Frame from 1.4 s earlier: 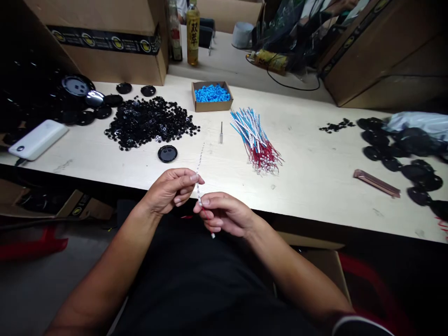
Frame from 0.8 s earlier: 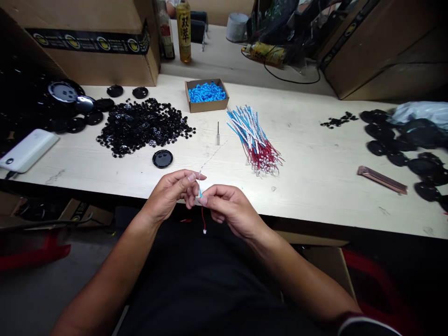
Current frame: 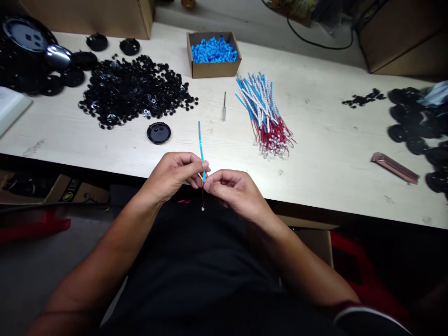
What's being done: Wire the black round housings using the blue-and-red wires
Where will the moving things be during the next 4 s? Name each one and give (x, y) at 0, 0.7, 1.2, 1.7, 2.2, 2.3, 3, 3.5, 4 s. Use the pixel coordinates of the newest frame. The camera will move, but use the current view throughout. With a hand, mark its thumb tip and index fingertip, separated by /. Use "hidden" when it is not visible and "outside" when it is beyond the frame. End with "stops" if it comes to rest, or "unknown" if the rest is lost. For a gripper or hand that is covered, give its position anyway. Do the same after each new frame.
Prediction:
blue-and-white strip with red wire: (203, 166) (207, 169) (212, 155) (206, 156) (205, 162) (204, 162) (203, 165) (207, 166) (209, 166)
left hand: (213, 164)/(207, 173) (219, 178)/(207, 189) (208, 171)/(209, 175) (204, 168)/(206, 171) (206, 171)/(207, 171) (206, 173)/(207, 172) (204, 176)/(209, 179) (208, 176)/(211, 182) (210, 177)/(212, 186)
right hand: (204, 184)/(203, 187) (205, 165)/(208, 171) (216, 139)/(223, 148) (210, 142)/(213, 153) (211, 168)/(207, 170) (210, 169)/(207, 170) (211, 172)/(206, 175) (215, 173)/(211, 177) (217, 174)/(212, 176)

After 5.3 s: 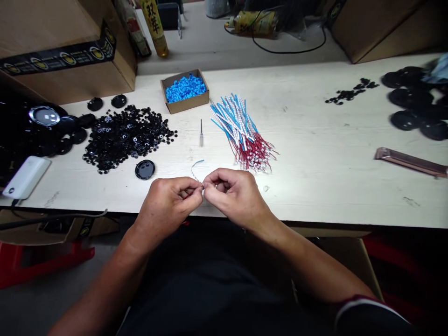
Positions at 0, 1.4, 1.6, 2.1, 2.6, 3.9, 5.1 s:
blue-and-white strip with red wire: (199, 182) (183, 142) (168, 143) (155, 147) (155, 150) (101, 205) hidden
left hand: (202, 191)/(205, 198) (182, 150)/(189, 151) (169, 151)/(174, 154) (153, 157)/(163, 159) (152, 158)/(161, 162) (89, 210)/(111, 214) unknown
right hand: (208, 190)/(204, 191) (191, 144)/(188, 147) (177, 147)/(174, 148) (160, 153)/(158, 155) (161, 154)/(158, 156) (171, 82)/(176, 80) (163, 83)/(166, 74)

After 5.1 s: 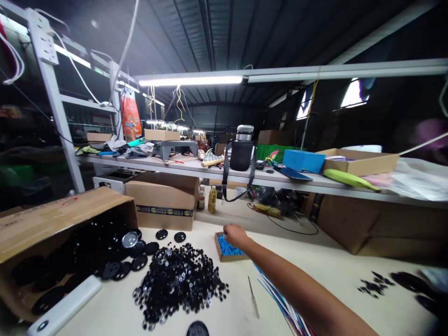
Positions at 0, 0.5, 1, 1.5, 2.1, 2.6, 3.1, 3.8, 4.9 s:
black round housing: (197, 330) (197, 330) (197, 330) (197, 330) (197, 330) (197, 330) (197, 330) hidden outside
right hand: (223, 238)/(224, 232) (225, 242)/(227, 236) (226, 240)/(227, 232) outside outside outside outside outside outside

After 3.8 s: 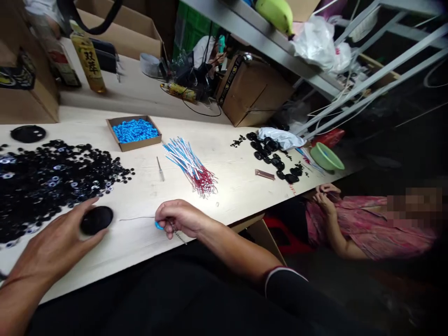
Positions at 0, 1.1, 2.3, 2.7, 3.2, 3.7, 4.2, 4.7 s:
blue-and-white strip with red wire: (157, 218) (142, 221) (125, 233) (126, 233) (125, 230) (116, 218) (108, 238) (86, 253)
black round housing: hidden (91, 222) (89, 229) (86, 224) (85, 220) (74, 221) (58, 239) (44, 250)
small blue plastic piece: (159, 225) (147, 225) (126, 239) hidden hidden hidden hidden hidden
right hand: (159, 218)/(160, 220) (145, 222)/(148, 225) (122, 230)/(127, 233) (111, 229)/(116, 230) (106, 223)/(112, 222) (126, 201)/(129, 204) (139, 157)/(139, 158) (136, 118)/(134, 125)

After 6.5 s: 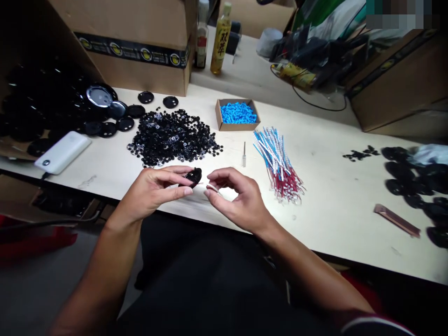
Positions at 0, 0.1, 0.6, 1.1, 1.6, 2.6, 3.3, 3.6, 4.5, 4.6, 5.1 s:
blue-and-white strip with red wire: (211, 189) (211, 187) (214, 189) (211, 194) (220, 203) (221, 191) (223, 186) (223, 186) (217, 192) stops
black round housing: (192, 178) (192, 178) (192, 180) (191, 180) (191, 181) (189, 181) (191, 184) (191, 185) (190, 192) (190, 192) (188, 195)
left hand: (193, 191)/(192, 182) (194, 192)/(193, 183) (197, 193)/(197, 178) (196, 195)/(196, 181) (196, 196)/(195, 183) (194, 195)/(193, 185) (192, 199)/(193, 188) (191, 201)/(192, 191) (187, 207)/(190, 196) (186, 207)/(189, 197) (183, 210)/(186, 200)
right hand: (207, 192)/(209, 180) (209, 191)/(210, 181) (214, 189)/(211, 193) (206, 195)/(205, 196) (203, 194)/(203, 194) (208, 188)/(204, 183) (208, 186)/(205, 190) (207, 186)/(204, 190) (203, 192)/(200, 196) (203, 193)/(200, 196) (198, 197)/(199, 193)

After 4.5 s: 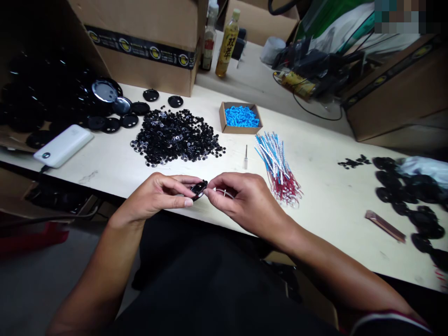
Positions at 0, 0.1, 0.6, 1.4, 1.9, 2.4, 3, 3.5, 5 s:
blue-and-white strip with red wire: (225, 192) (225, 192) (224, 193) (213, 191) (208, 188) (212, 188) (214, 189) (211, 187) (203, 189)
left hand: (194, 205)/(197, 195) (194, 205)/(197, 195) (190, 208)/(193, 199) (190, 203)/(195, 196) (196, 196)/(195, 192) (197, 194)/(198, 191) (205, 195)/(202, 191) (199, 192)/(196, 190) (198, 192)/(199, 189)
right hand: (211, 192)/(208, 195) (211, 193)/(207, 195) (206, 196)/(207, 192) (203, 197)/(200, 199) (201, 192)/(197, 194) (204, 192)/(200, 194) (208, 193)/(203, 195) (211, 192)/(208, 188) (212, 190)/(210, 193)

